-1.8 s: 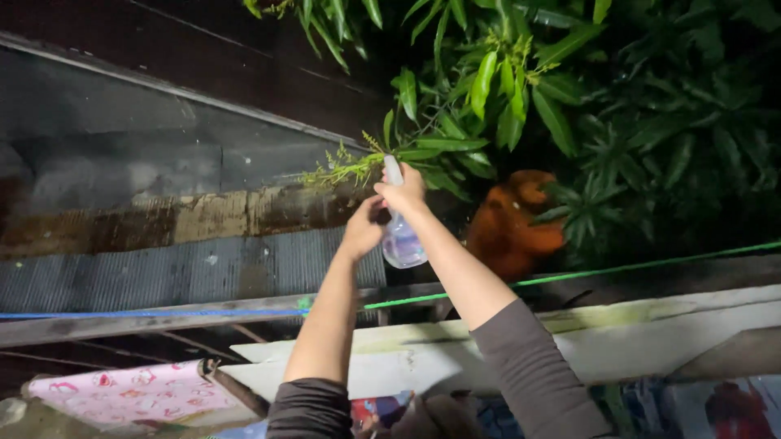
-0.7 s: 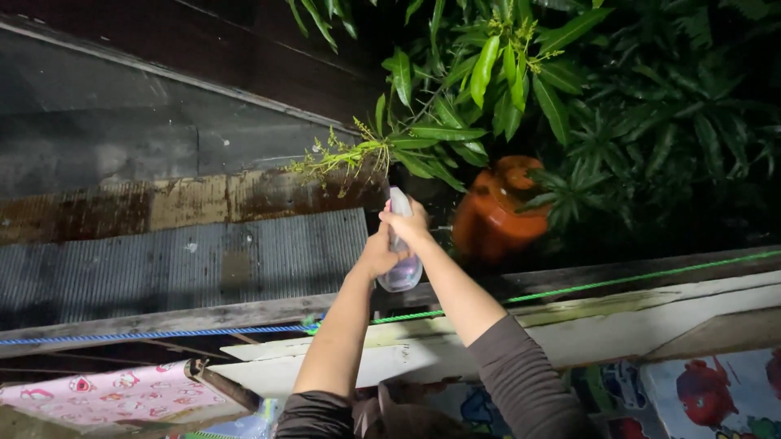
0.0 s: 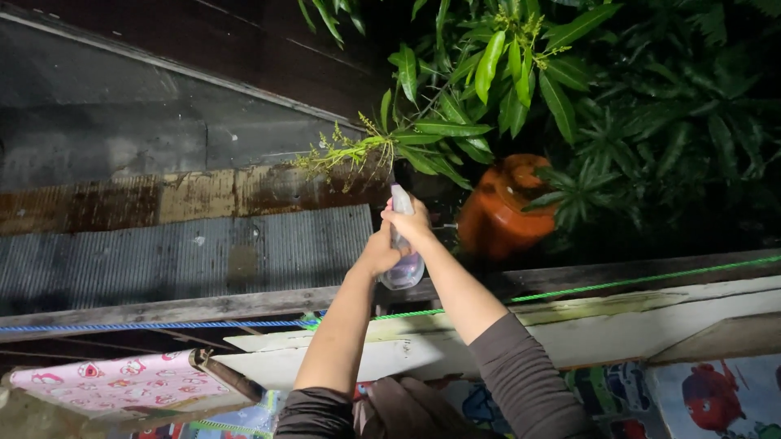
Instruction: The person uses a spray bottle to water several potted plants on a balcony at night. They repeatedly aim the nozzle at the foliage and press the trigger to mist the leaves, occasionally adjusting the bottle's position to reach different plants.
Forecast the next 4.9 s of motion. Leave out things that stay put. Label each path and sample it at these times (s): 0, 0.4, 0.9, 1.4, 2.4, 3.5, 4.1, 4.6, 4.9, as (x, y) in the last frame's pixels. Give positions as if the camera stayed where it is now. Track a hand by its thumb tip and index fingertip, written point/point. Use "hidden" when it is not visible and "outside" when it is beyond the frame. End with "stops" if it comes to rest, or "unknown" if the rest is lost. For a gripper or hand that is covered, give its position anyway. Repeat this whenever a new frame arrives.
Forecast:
clear spray bottle with white head and purple nozzle: (400, 241) (401, 242) (401, 244) (401, 245) (401, 246) (406, 238) (432, 240) (431, 264) (423, 268)
left hand: (412, 250)/(391, 215) (413, 250)/(392, 216) (415, 250)/(394, 220) (415, 251)/(392, 222) (414, 254)/(391, 226) (420, 255)/(403, 226) (430, 270)/(409, 232) (441, 297)/(419, 264) (434, 294)/(419, 268)
right hand: (381, 214)/(387, 204) (381, 216)/(388, 206) (381, 217)/(388, 207) (381, 218)/(387, 206) (381, 222)/(387, 208) (376, 216)/(402, 189) (405, 220)/(422, 198) (405, 243)/(422, 224) (396, 253)/(410, 233)

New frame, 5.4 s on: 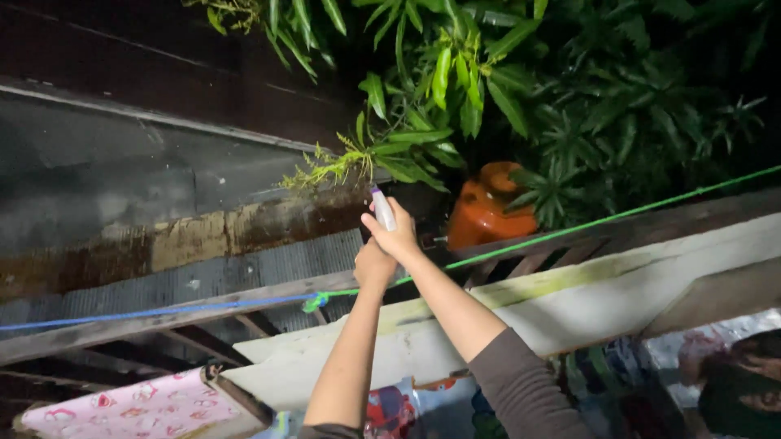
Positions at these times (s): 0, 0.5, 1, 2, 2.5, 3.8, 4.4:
clear spray bottle with white head and purple nozzle: (384, 235) (386, 237) (393, 237) (394, 252) stops
right hand: (362, 219)/(372, 210) (362, 226)/(374, 211) (369, 224)/(381, 209) (373, 236)/(380, 226) stops

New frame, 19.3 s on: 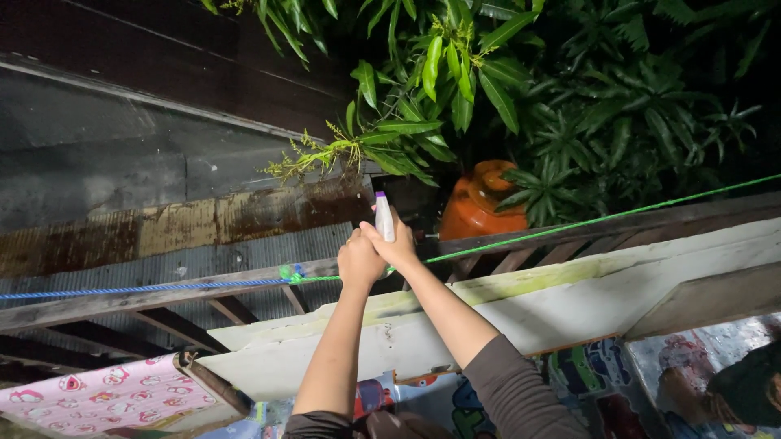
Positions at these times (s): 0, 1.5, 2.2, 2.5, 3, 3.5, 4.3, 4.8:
left hand: (385, 243)/(369, 237) (386, 244)/(371, 240) (391, 249)/(380, 243) (391, 249)/(381, 243) (393, 245)/(381, 238) stops
right hand: (359, 222)/(373, 207) (363, 221)/(375, 205) (372, 226)/(390, 210) (372, 225)/(389, 210) stops

